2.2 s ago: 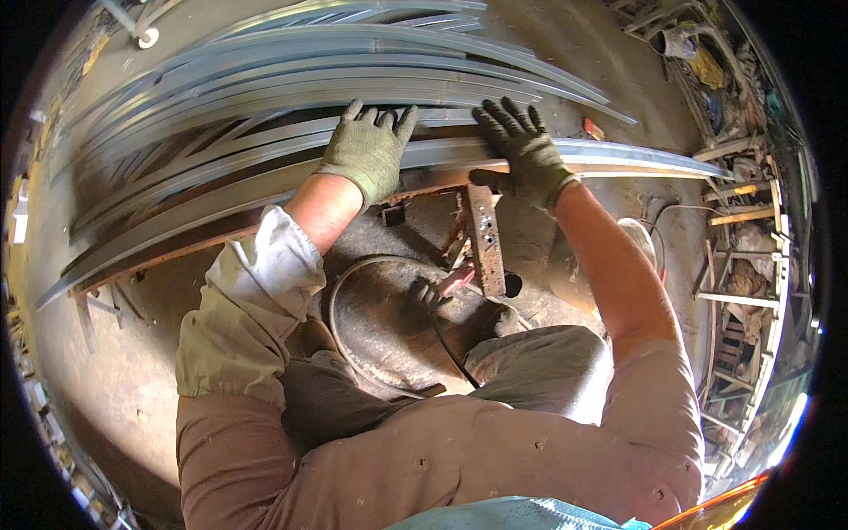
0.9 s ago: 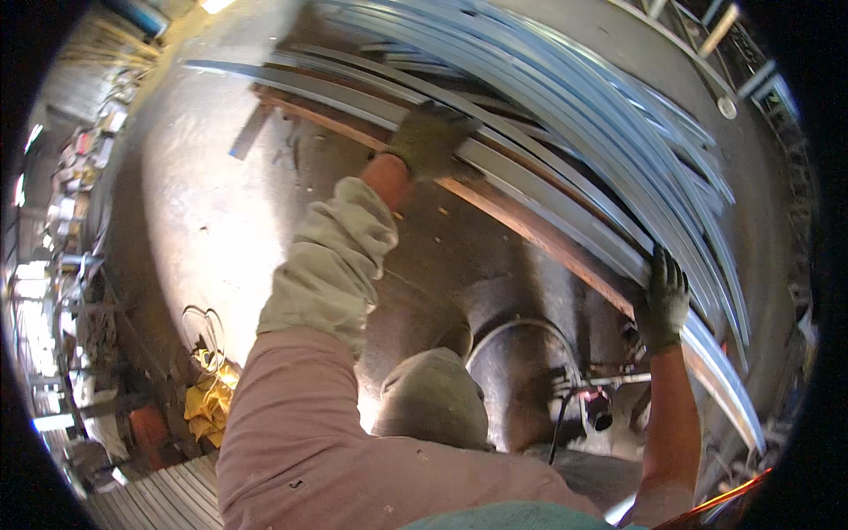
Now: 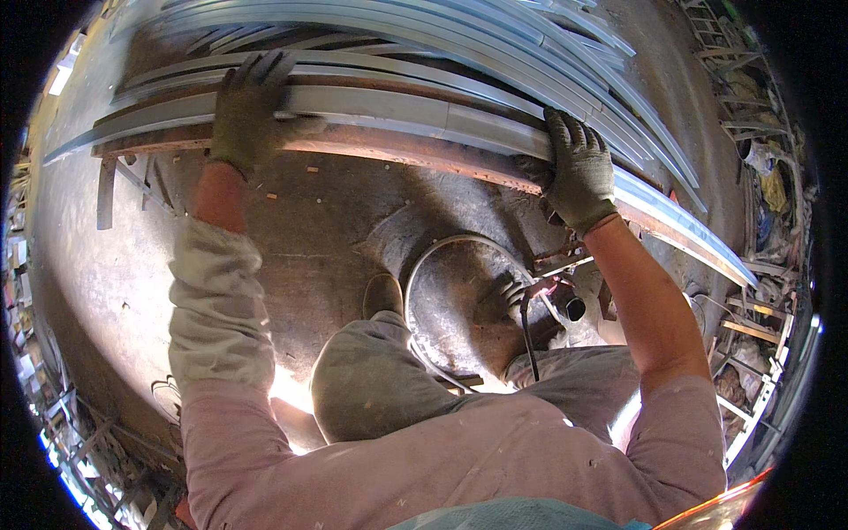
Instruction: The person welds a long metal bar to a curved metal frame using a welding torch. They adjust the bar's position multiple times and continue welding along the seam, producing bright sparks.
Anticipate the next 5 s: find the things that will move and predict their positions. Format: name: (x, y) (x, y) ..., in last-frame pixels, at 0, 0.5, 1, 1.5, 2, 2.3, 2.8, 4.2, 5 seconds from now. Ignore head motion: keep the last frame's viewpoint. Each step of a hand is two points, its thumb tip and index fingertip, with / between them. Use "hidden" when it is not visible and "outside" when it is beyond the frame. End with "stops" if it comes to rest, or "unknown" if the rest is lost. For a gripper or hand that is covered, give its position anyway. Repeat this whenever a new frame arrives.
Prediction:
long galvanized square steel tube: (258, 102) (267, 101) (262, 102) (270, 103) (276, 103) (272, 103) (213, 109) (343, 110) (285, 102)
long galvanized square steel tube: (629, 188) (626, 186) (627, 187) (635, 191) (634, 189) (634, 190) (620, 183) (685, 223) (636, 192)
left hand: (321, 113)/(299, 56) (453, 184)/(443, 125) (454, 175)/(444, 120) (470, 179)/(461, 126) (466, 182)/(463, 129) (469, 183)/(466, 125) (481, 174)/(479, 134) (455, 175)/(446, 117) (468, 182)/(460, 122)
right hand: (521, 160)/(549, 107) (522, 159)/(549, 105) (519, 156)/(547, 104) (535, 164)/(558, 110) (531, 166)/(561, 113) (533, 170)/(563, 116) (334, 116)/(370, 35) (516, 152)/(548, 126) (533, 153)/(555, 114)

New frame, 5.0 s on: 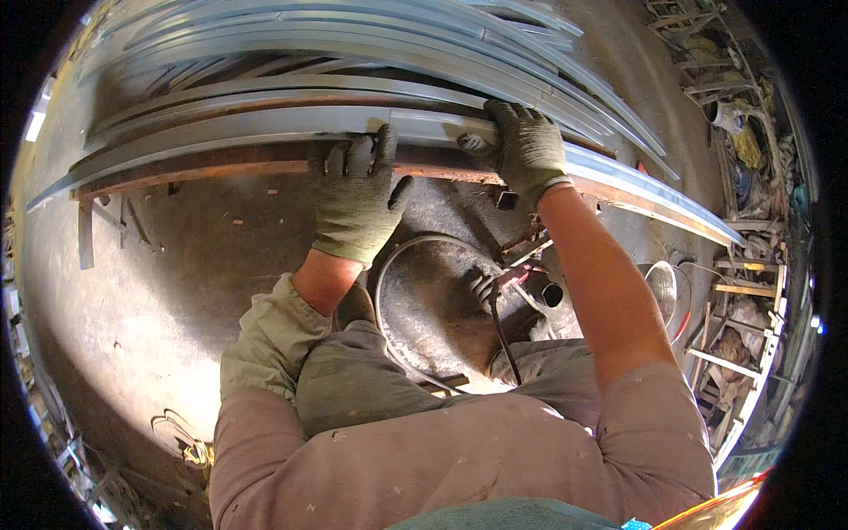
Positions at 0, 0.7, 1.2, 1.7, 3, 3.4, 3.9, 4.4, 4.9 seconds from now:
long galvanized square steel tube: (225, 130) (231, 129) (250, 124) (238, 130) (231, 131) (234, 126) (230, 130) stops
red-handled welding torch: (510, 278) (510, 278) (510, 278) (514, 277) (682, 336) (712, 187) (503, 136) (484, 134) (485, 126)
right hand: (472, 142)/(490, 100) (414, 171)/(398, 111) (418, 162)/(404, 95) (503, 284)/(504, 282) (665, 336)/(647, 340) (698, 250)/(677, 221) (523, 154)/(516, 147) (500, 148)/(508, 152) (502, 140)/(510, 138)

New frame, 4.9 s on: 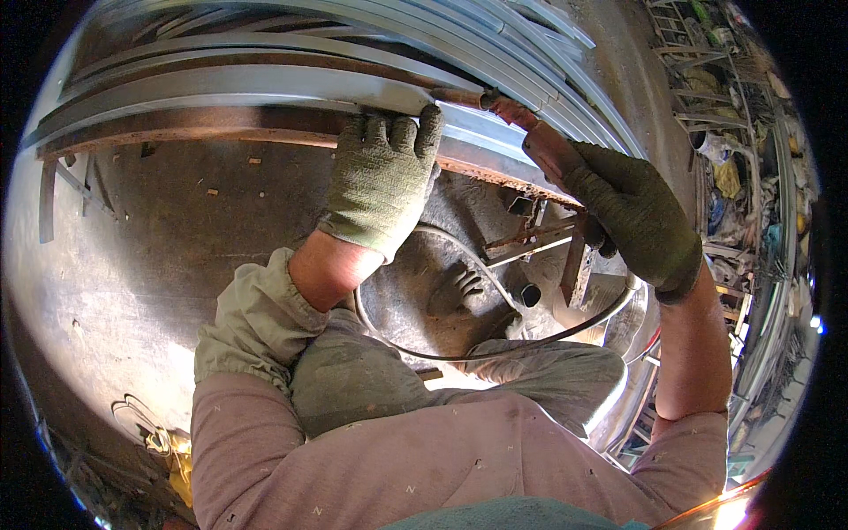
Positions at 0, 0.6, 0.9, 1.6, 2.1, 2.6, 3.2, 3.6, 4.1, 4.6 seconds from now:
long galvanized square steel tube: (225, 86) (229, 87) (231, 87) (229, 85) (227, 83) (260, 81) (236, 81) stops
red-handled welding torch: (541, 138) (541, 139) (543, 140) (540, 143) (569, 122) (589, 133) (572, 158) (546, 199) (523, 209) (508, 204)
left hand: (433, 166)/(433, 104) (426, 168)/(429, 109) (428, 166)/(432, 109) (426, 166)/(433, 110) (435, 167)/(437, 100) (427, 170)/(417, 109) (428, 164)/(422, 102) (431, 164)/(423, 101) (312, 114)/(281, 69) (268, 112)/(240, 70)
right hand: (565, 160)/(555, 152) (568, 168)/(551, 159) (569, 167)/(553, 158) (570, 171)/(545, 172) (581, 156)/(557, 132) (589, 155)/(567, 144) (569, 193)/(562, 167) (547, 247)/(543, 211) (535, 244)/(523, 212) (525, 239)/(517, 204)

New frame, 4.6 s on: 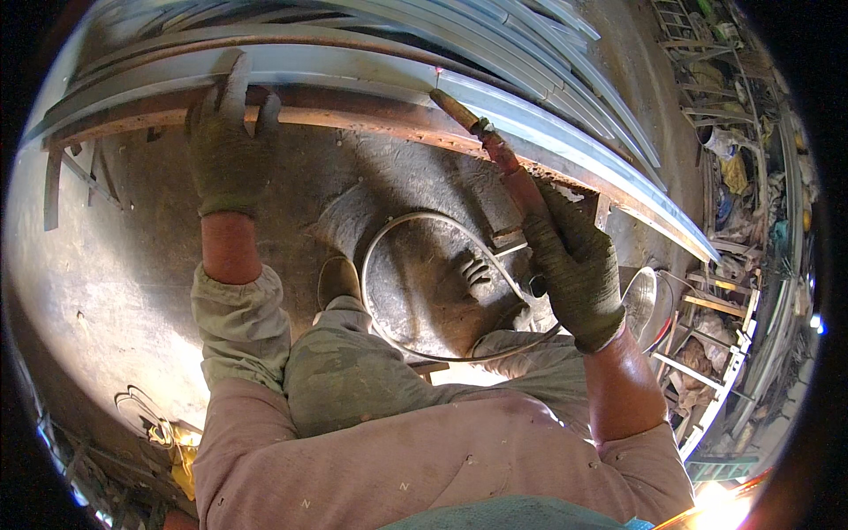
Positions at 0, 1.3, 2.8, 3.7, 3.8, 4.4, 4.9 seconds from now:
red-handled welding torch: (513, 174) (516, 171) (472, 192) (473, 195) stops
left hand: (272, 94)/(245, 53) (243, 104)/(227, 64) (244, 104)/(224, 63) (243, 105)/(229, 64) stops
right hand: (532, 214)/(522, 179) (538, 213)/(528, 175) (488, 227)/(498, 198) (488, 232)/(501, 208) (486, 229)/(499, 208) (487, 229)/(497, 212) (478, 227)/(480, 212)

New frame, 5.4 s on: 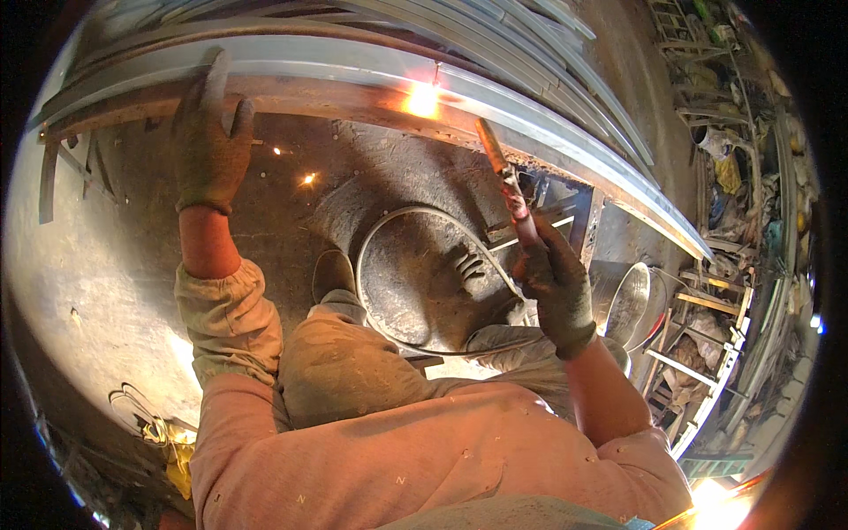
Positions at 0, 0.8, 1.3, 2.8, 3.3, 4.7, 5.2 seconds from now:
long galvanized square steel tube: (236, 56) (236, 53) (224, 50) (294, 72) (281, 69) (273, 57) (316, 52)
long galvanized square steel tube: (599, 154) (601, 158) (606, 164) (614, 185) (615, 178) (606, 174) (599, 172)
red-handled welding torch: (521, 215) (581, 233) (601, 230) (612, 230) (616, 223) (600, 218) (585, 203)
left hand: (244, 95)/(226, 54) (291, 73)/(278, 28) (272, 71)/(266, 35) (355, 106)/(365, 55) (352, 105)/(355, 55) (358, 89)/(361, 43) (539, 276)/(516, 183)
right hand: (522, 252)/(525, 221) (584, 264)/(579, 237) (605, 260)/(597, 237) (614, 257)/(601, 241) (617, 251)/(604, 235) (600, 250)/(593, 228) (595, 244)/(594, 207)

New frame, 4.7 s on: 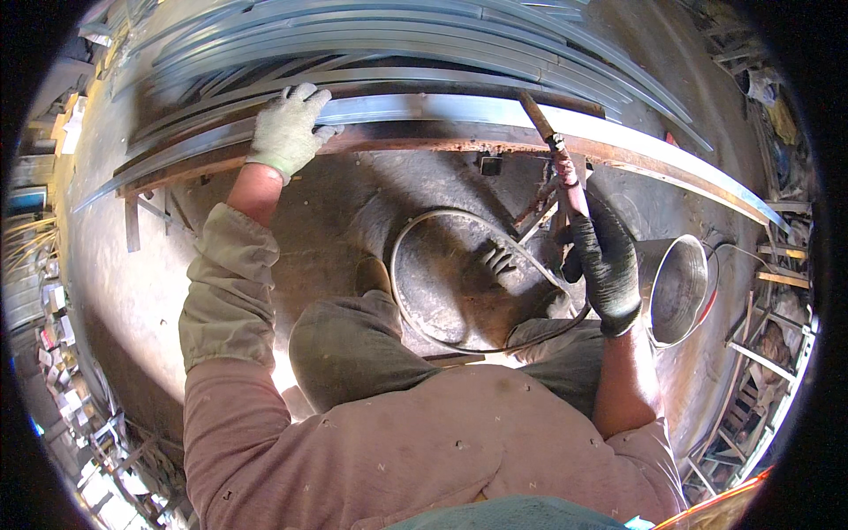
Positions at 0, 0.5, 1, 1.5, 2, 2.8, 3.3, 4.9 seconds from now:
red-handled welding torch: (570, 183) (515, 168) (486, 170) (487, 167) (488, 170) (495, 166) (491, 165) (501, 161)
left hand: (331, 128)/(323, 93) (481, 251)/(444, 169) (518, 262)/(485, 187) (517, 259)/(480, 178) (520, 259)/(481, 174) (522, 247)/(492, 184) (521, 251)/(482, 178) (527, 246)/(482, 173)
right hand: (573, 216)/(571, 195) (536, 208)/(531, 170) (514, 201)/(492, 166) (515, 205)/(498, 175) (516, 207)/(498, 177) (522, 207)/(505, 175) (518, 207)/(494, 164) (519, 195)/(512, 183)

